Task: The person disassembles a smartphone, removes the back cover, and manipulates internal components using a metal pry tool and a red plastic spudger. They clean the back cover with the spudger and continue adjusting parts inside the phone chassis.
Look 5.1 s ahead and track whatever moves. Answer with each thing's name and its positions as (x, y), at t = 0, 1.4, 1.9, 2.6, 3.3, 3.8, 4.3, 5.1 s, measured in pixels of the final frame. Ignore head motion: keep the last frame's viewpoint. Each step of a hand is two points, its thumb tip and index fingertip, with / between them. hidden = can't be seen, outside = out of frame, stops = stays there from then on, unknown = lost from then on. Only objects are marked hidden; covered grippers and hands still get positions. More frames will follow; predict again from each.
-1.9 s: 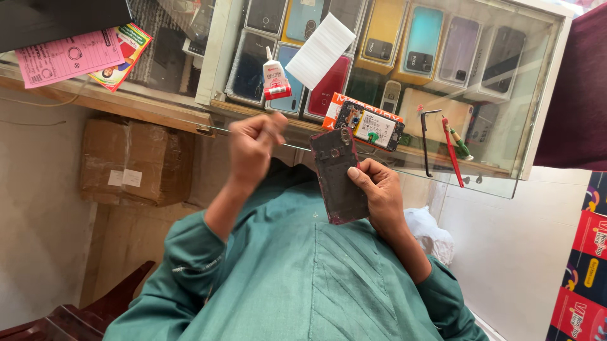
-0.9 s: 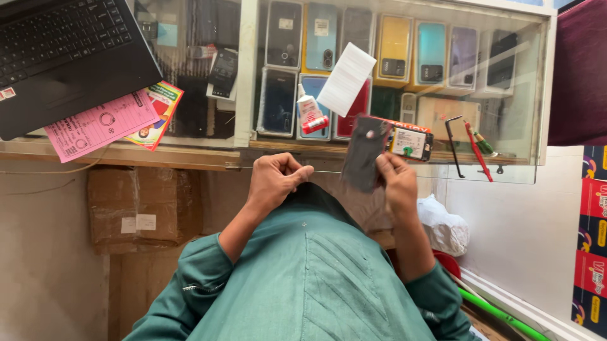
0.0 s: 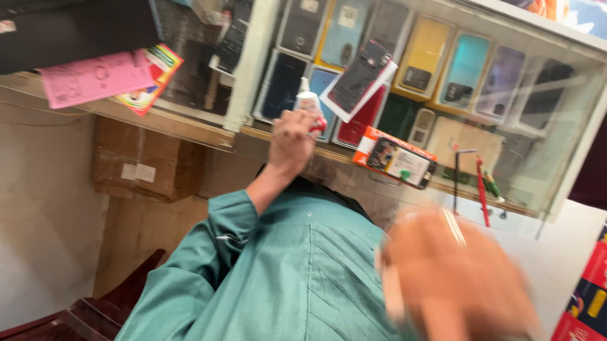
opened smartphone with exposed battery: (401, 163) (403, 164) (401, 163) (399, 160) (397, 160) (394, 159) (395, 158) (393, 177)
white glue bottle with red label: (308, 107) (276, 99) stops
left hand: (318, 135)/(318, 115) (385, 145)/(387, 130) (385, 147)/(384, 135) (382, 147)/(386, 128) (375, 155)/(384, 129) (375, 155)/(384, 124) (376, 152)/(384, 120) (391, 147)/(407, 130)
right hand: (430, 246)/(416, 250) outside (461, 205)/(462, 202) (395, 182)/(424, 152) (396, 182)/(423, 145) (395, 184)/(416, 147) (395, 183)/(420, 146) (372, 200)/(416, 179)

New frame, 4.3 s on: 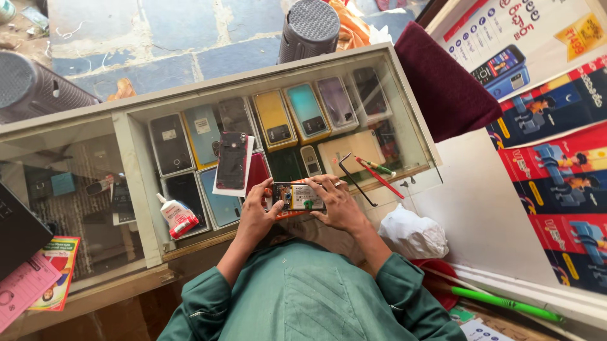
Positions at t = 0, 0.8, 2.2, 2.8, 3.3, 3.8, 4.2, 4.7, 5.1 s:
opened smartphone with exposed battery: (298, 197) (299, 214) outside outside outside outside outside outside outside
left hand: (281, 202)/(271, 176) (274, 197)/(285, 175) outside outside outside outside outside outside outside
right hand: (313, 214)/(306, 178) (298, 241)/(316, 204) outside outside outside outside outside outside outside

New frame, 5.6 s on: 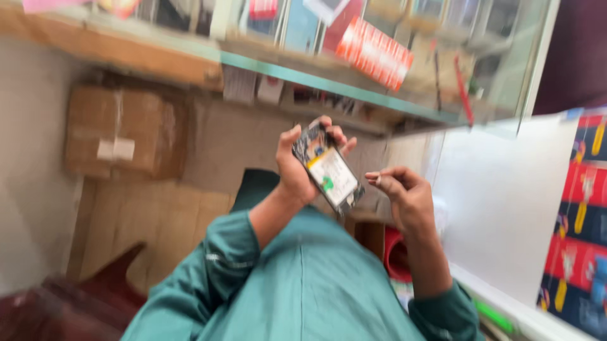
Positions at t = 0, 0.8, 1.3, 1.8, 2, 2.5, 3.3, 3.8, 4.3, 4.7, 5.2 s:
opened smartphone with exposed battery: (328, 169) (380, 60) (370, 63) (378, 53) (383, 49) (367, 40) stops
thin black L-shaped strip: (437, 76) (437, 76) (437, 76) (437, 76) (437, 76) (438, 80) (475, 9) (470, 7) (472, 0) (464, 20) (460, 32)
left hand: (296, 127)/(325, 124) (359, 25)/(366, 39) (347, 48)/(343, 44) (354, 38)/(351, 32) (371, 22)/(367, 20) (444, 47)/(444, 42) (479, 11)/(481, 4) outside outside outside outside
right hand: (382, 180)/(381, 177) (408, 83)/(411, 78) (399, 74)/(398, 72) (451, 78)/(447, 79) (463, 82)/(460, 81) (474, 90)/(474, 86) (485, 70)/(482, 69) (475, 35)/(472, 30) (469, 16)/(469, 12) (472, 18)/(471, 16) (466, 32)/(460, 32)

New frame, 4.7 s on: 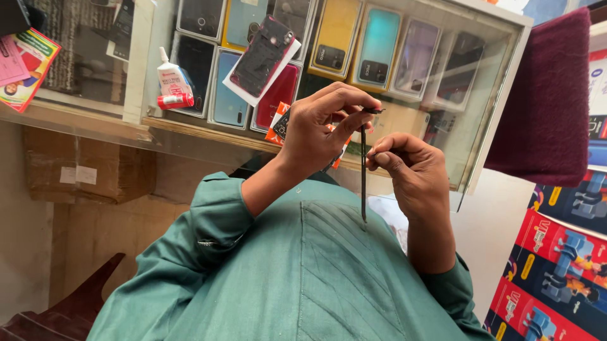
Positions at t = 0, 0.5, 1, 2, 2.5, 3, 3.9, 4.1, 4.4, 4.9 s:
thin black L-shaped strip: (363, 166) (359, 177) (361, 178) (367, 177) (353, 164) (324, 145) (345, 135) (348, 135) (345, 134) (341, 134)
left hand: (370, 113)/(376, 104) (370, 128)/(377, 117) (372, 129)/(379, 119) (376, 128)/(382, 118) (347, 113)/(348, 102) (304, 114)/(301, 102) (333, 124)/(351, 118) (340, 129)/(353, 120) (337, 124)/(345, 115) (333, 122)/(339, 104)
right hand: (379, 153)/(378, 150) (370, 170)/(366, 167) (370, 170)/(368, 165) (379, 165)/(365, 162) (366, 183)/(369, 167) (351, 168)/(354, 160) (380, 147)/(383, 141) (380, 148)/(380, 142) (375, 148)/(375, 144) (370, 149)/(367, 144)

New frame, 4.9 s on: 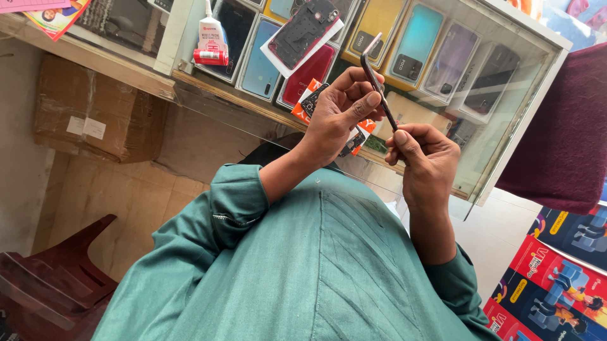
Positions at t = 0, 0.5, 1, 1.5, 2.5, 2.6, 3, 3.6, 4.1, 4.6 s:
thin black L-shaped strip: (385, 105) (385, 107) (383, 108) (381, 108) (381, 108) (381, 108) (378, 109) (379, 108) (369, 108) (334, 123)
left hand: (374, 97)/(381, 81) (380, 113)/(383, 87) (378, 115)/(378, 92) (379, 117)/(377, 94) (377, 118)/(379, 90) (379, 120)/(379, 91) (380, 119)/(380, 92) (366, 105)/(376, 96) (337, 92)/(355, 93) (292, 96)/(300, 95)
right hand: (402, 133)/(398, 129) (404, 135)/(398, 134) (401, 136)/(395, 135) (399, 136)/(393, 135) (397, 136)/(391, 133) (396, 136)/(391, 134) (394, 136)/(390, 134) (396, 135)/(390, 133) (389, 135)/(383, 133) (358, 144)/(357, 141)

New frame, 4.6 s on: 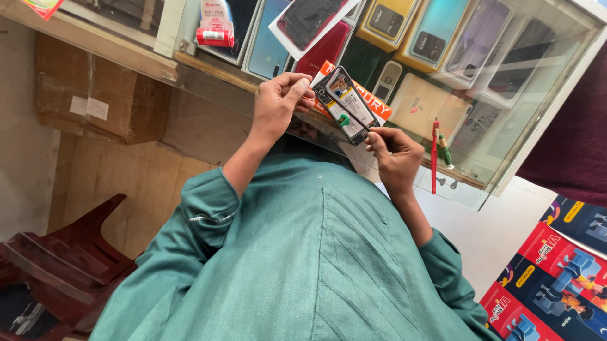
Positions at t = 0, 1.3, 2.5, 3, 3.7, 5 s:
opened smartphone with exposed battery: (346, 105) (349, 89) stops
thin black L-shaped strip: (347, 111) (330, 116) (332, 116) stops
left hand: (303, 81)/(311, 79) (316, 82)/(317, 79) (318, 84)/(319, 80) (320, 81)/(323, 76) (321, 80)/(325, 74) (325, 96)/(332, 75)
right hand: (373, 133)/(372, 130) (341, 136)/(346, 131) (341, 136)/(348, 127) (340, 136)/(350, 119) (339, 136)/(353, 111) (339, 131)/(379, 92)

